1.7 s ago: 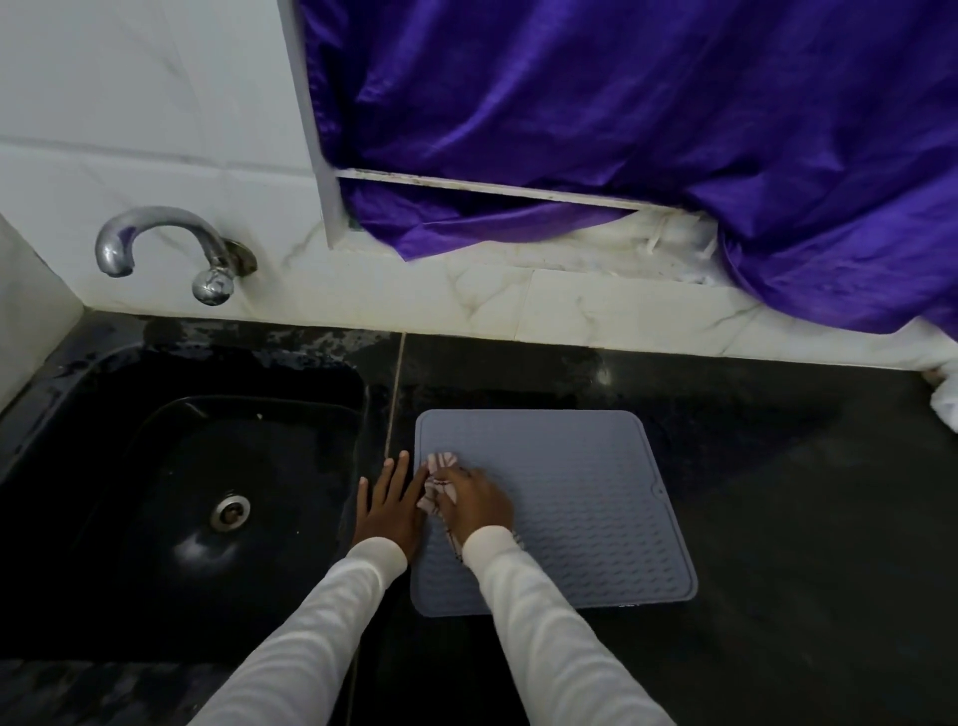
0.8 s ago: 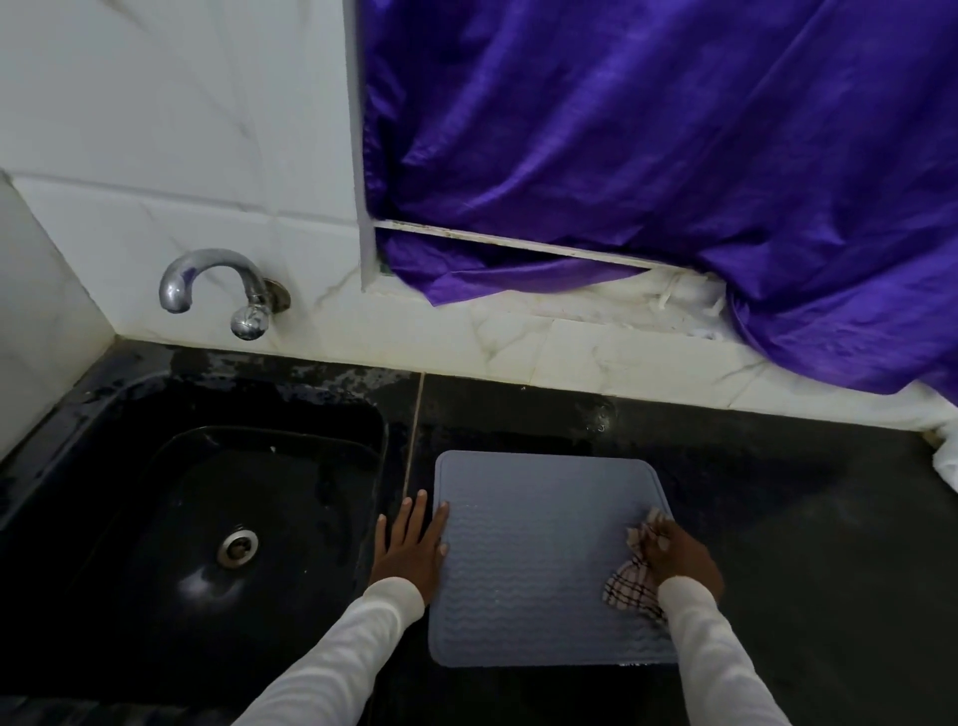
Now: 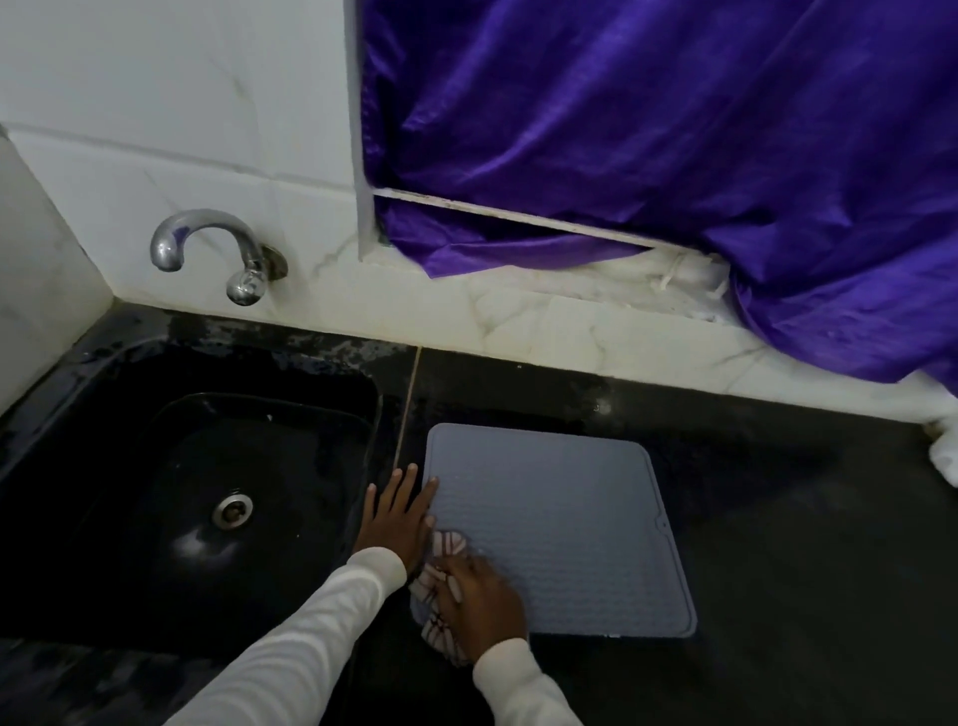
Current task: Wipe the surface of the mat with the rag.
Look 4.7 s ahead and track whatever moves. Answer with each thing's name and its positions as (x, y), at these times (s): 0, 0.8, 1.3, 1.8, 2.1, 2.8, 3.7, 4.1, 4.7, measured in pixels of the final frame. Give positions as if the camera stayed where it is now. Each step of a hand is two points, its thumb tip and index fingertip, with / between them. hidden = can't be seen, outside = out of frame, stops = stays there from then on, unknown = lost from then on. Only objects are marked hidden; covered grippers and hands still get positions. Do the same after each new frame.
pink plaid rag: (437, 594) (670, 625) (626, 597) (507, 627) (639, 634) (664, 615) (627, 580) (581, 533) (446, 457)
left hand: (428, 522)/(428, 487) (430, 513)/(432, 475) (430, 509)/(432, 473) (427, 509)/(432, 474) (428, 510)/(432, 474) (430, 510)/(433, 472) (430, 509)/(430, 472) (432, 507)/(431, 471) (431, 498)/(425, 453)
right hand: (428, 593)/(437, 559) (671, 591)/(686, 573) (633, 579)/(638, 559) (507, 604)/(501, 568) (630, 614)/(634, 587) (664, 588)/(670, 560) (629, 552)/(632, 532) (575, 502)/(579, 489) (444, 438)/(445, 428)

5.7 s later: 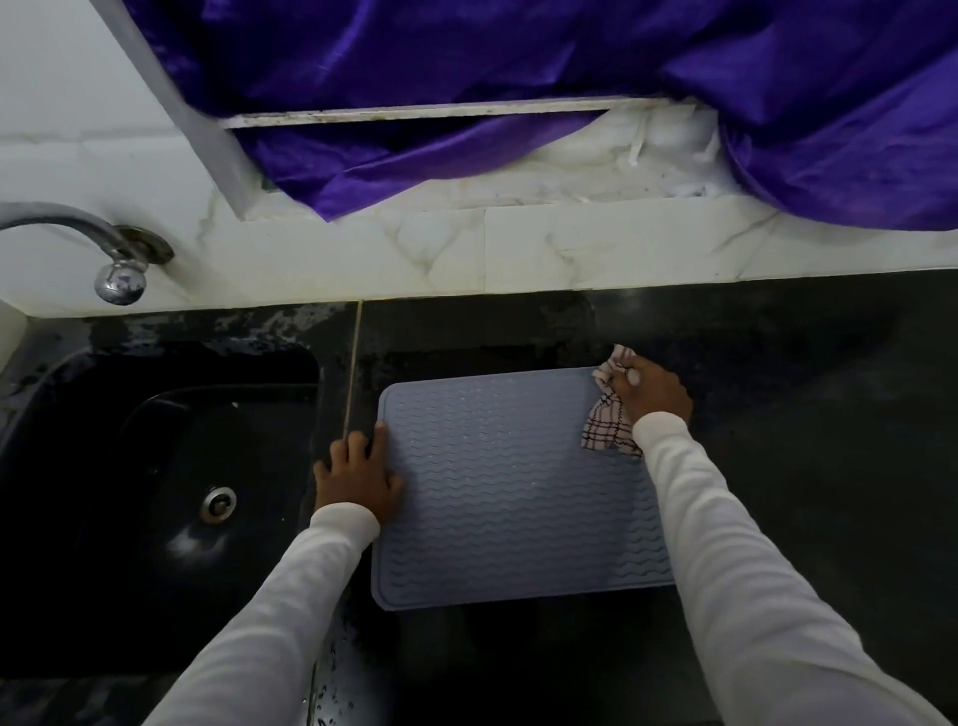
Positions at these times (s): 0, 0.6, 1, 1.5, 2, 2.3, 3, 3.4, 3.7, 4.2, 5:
pink plaid rag: (609, 407) (631, 455) (648, 515) (665, 584) (666, 656) (653, 672) (398, 436) (398, 441) (394, 460) (393, 512) (377, 623)
left hand: (397, 474)/(377, 426) (399, 479)/(374, 432) (403, 475)/(375, 427) (402, 483)/(375, 434) (402, 481)/(376, 431) (400, 481)/(376, 431) (384, 475)/(382, 412) stops
right hand: (616, 375)/(619, 365) (639, 430)/(643, 419) (654, 482)/(652, 464) (663, 552)/(669, 537) (675, 624)/(677, 588) (659, 640)/(662, 613) (394, 402)/(391, 384) (385, 413)/(385, 398) (378, 434)/(378, 421) (383, 499)/(388, 487) (376, 623)/(376, 586)

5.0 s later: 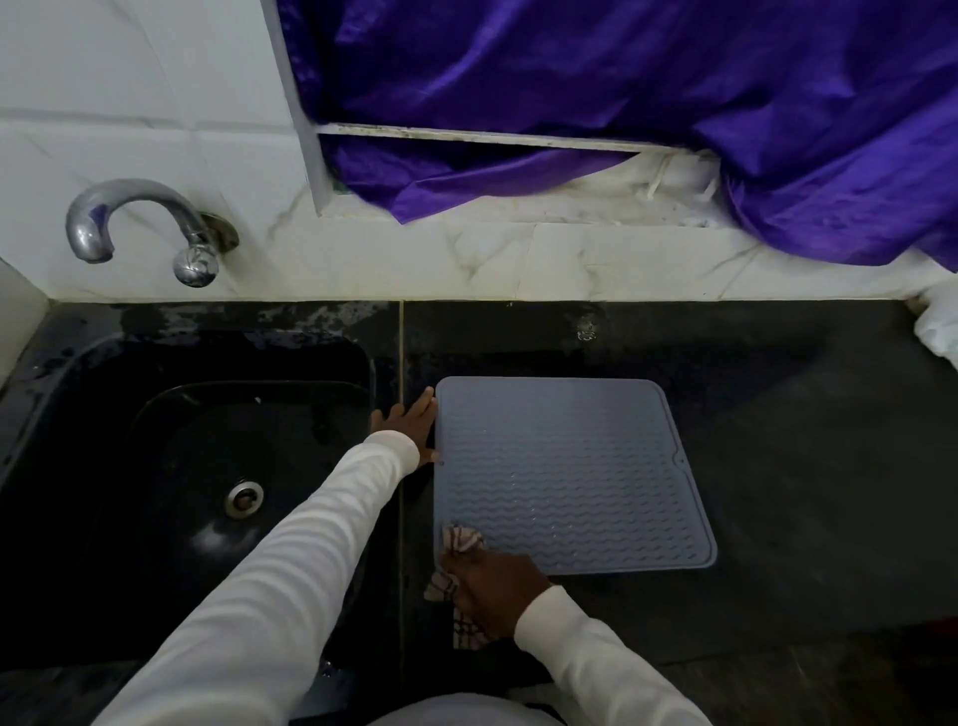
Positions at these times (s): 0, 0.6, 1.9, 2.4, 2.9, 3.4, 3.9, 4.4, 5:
pink plaid rag: (457, 585) (546, 597) (715, 573) (684, 521) (482, 462) (587, 441) (555, 388) (489, 413) (637, 403)
left hand: (438, 456)/(435, 399) (441, 461)/(449, 422) (448, 466)/(449, 428) (448, 466)/(449, 427) (453, 462)/(450, 426) (453, 468)/(444, 449) (461, 445)/(443, 424) (445, 440)/(438, 404) (447, 440)/(440, 398)
right hand: (459, 583)/(448, 554) (546, 592)/(537, 570) (718, 546)/(713, 539) (678, 505)/(669, 490) (476, 514)/(481, 459) (602, 452)/(592, 408) (555, 409)/(554, 377) (501, 410)/(483, 371) (647, 405)/(643, 366)

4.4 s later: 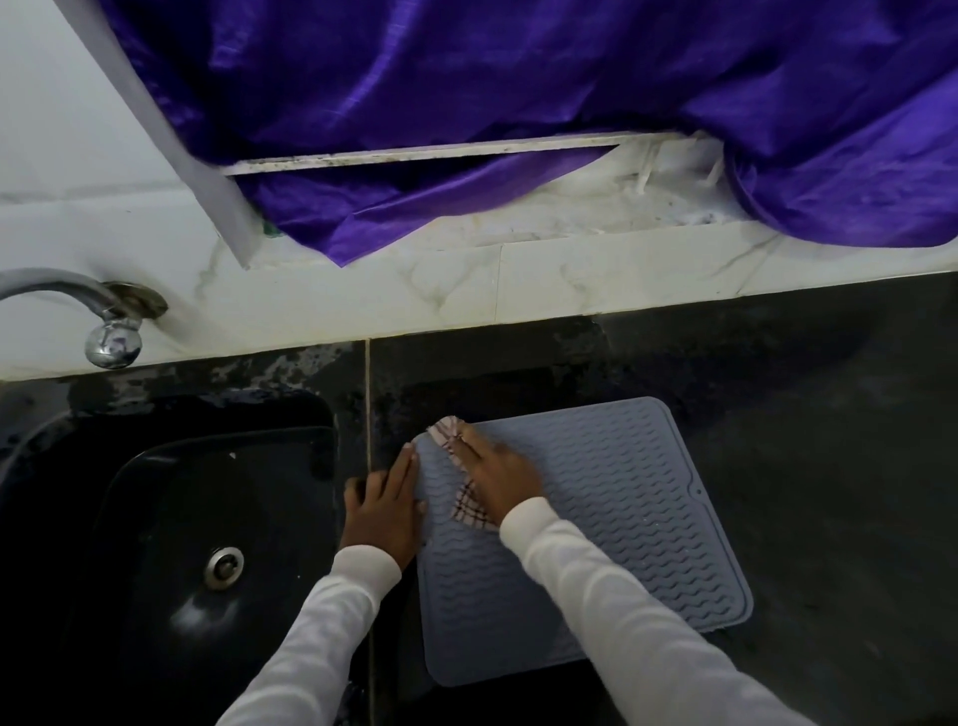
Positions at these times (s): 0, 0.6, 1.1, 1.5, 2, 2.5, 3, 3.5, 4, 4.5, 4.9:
pink plaid rag: (464, 473) (639, 440) (451, 524) (645, 489) (440, 552) (624, 550) (646, 533) (505, 603) (708, 551) (689, 570) (582, 686)
left hand: (418, 507)/(409, 463) (421, 505)/(410, 457) (426, 517)/(418, 469) (417, 511)/(411, 461) (438, 519)/(420, 471) (423, 517)/(420, 468) (427, 516)/(419, 468) (431, 519)/(419, 469) (425, 513)/(417, 469) (431, 514)/(428, 463) (546, 651)/(531, 586)
right hand: (478, 468)/(455, 424) (653, 442)/(645, 396) (460, 520)/(443, 472) (647, 493)/(638, 438) (436, 595)/(439, 530) (636, 546)/(613, 497) (652, 524)/(641, 484) (518, 604)/(494, 562) (708, 552)/(704, 503) (683, 537)/(670, 511) (555, 676)/(539, 580)

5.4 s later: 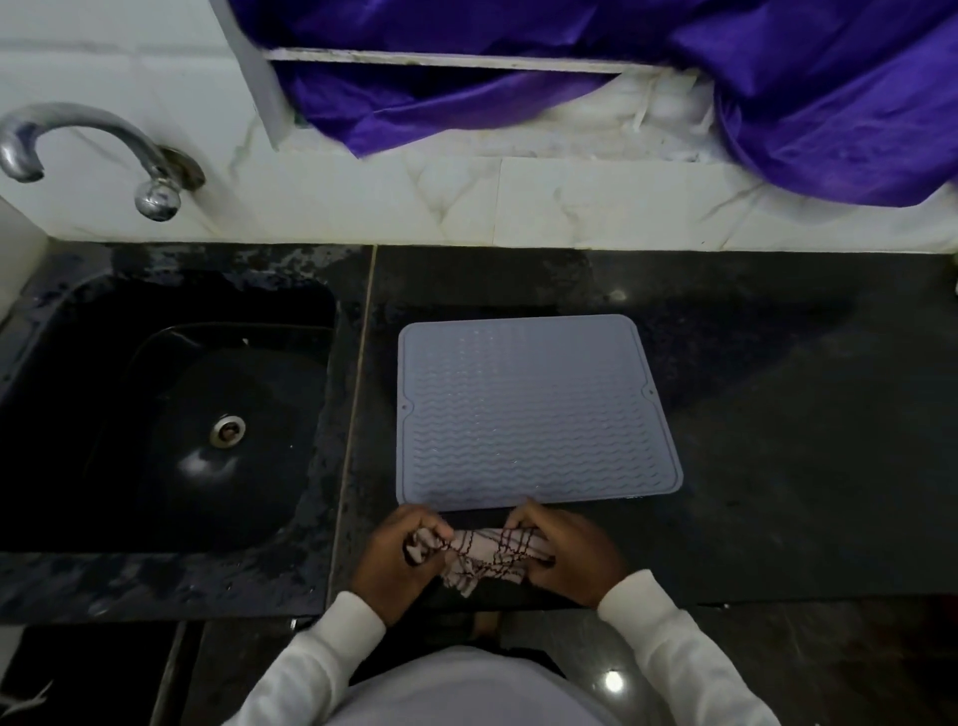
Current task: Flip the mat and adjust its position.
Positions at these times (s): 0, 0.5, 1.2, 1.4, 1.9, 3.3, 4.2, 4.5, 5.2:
gray silicone mat: (528, 406) (528, 406) (528, 406) (528, 406) (538, 390) (485, 313) stops
pink plaid rag: (481, 555) (502, 545) (507, 517) stops
left hand: (448, 556)/(448, 539) (456, 557)/(454, 535) (432, 415)/(409, 386) (427, 425)/(423, 383) (422, 376)/(410, 339) (386, 321)/(382, 288) (381, 344)/(374, 314) (386, 381)/(386, 362) (373, 390)/(380, 372)
right hand: (524, 566)/(508, 529) (526, 548)/(518, 503) (650, 405)/(653, 391) (647, 393)/(650, 380) (655, 354)/(648, 317) (592, 318)/(592, 291) (595, 331)/(598, 307) (603, 367)/(608, 346) (607, 374)/(610, 359)

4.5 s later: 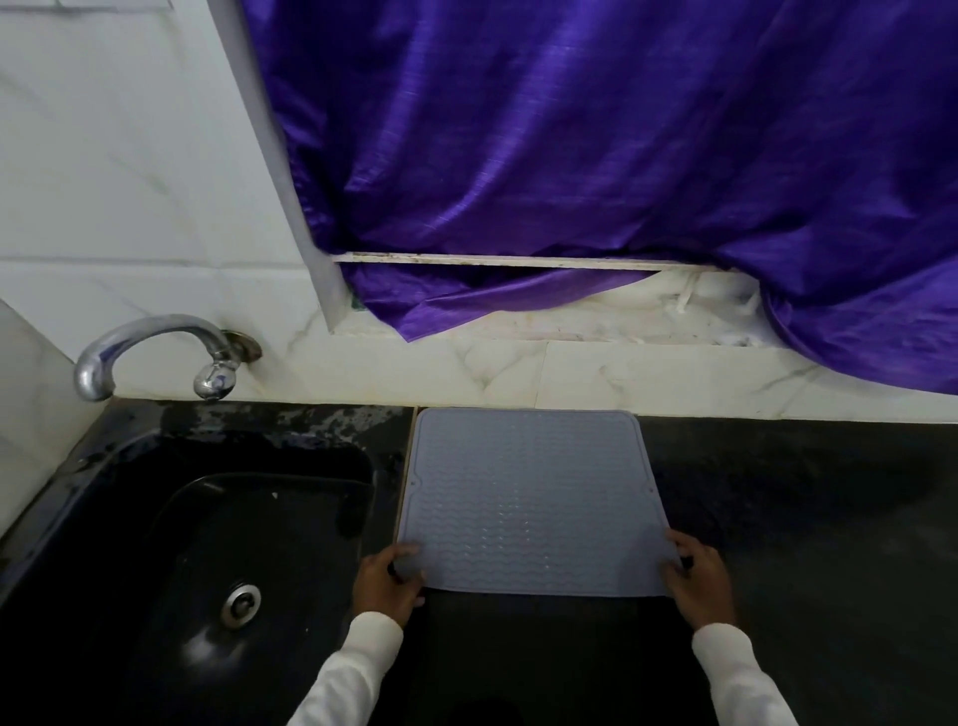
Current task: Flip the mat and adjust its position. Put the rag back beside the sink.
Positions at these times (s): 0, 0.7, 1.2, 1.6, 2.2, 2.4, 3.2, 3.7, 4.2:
left hand: (420, 575)/(421, 553) (405, 585)/(414, 563) (433, 643)/(426, 596) outside outside outside/(500, 712) outside/(308, 703) outside outside
right hand: (665, 566)/(668, 537) (670, 576)/(671, 555) (664, 604)/(660, 576) outside outside outside/(558, 697) (401, 650)/(381, 629) outside outside

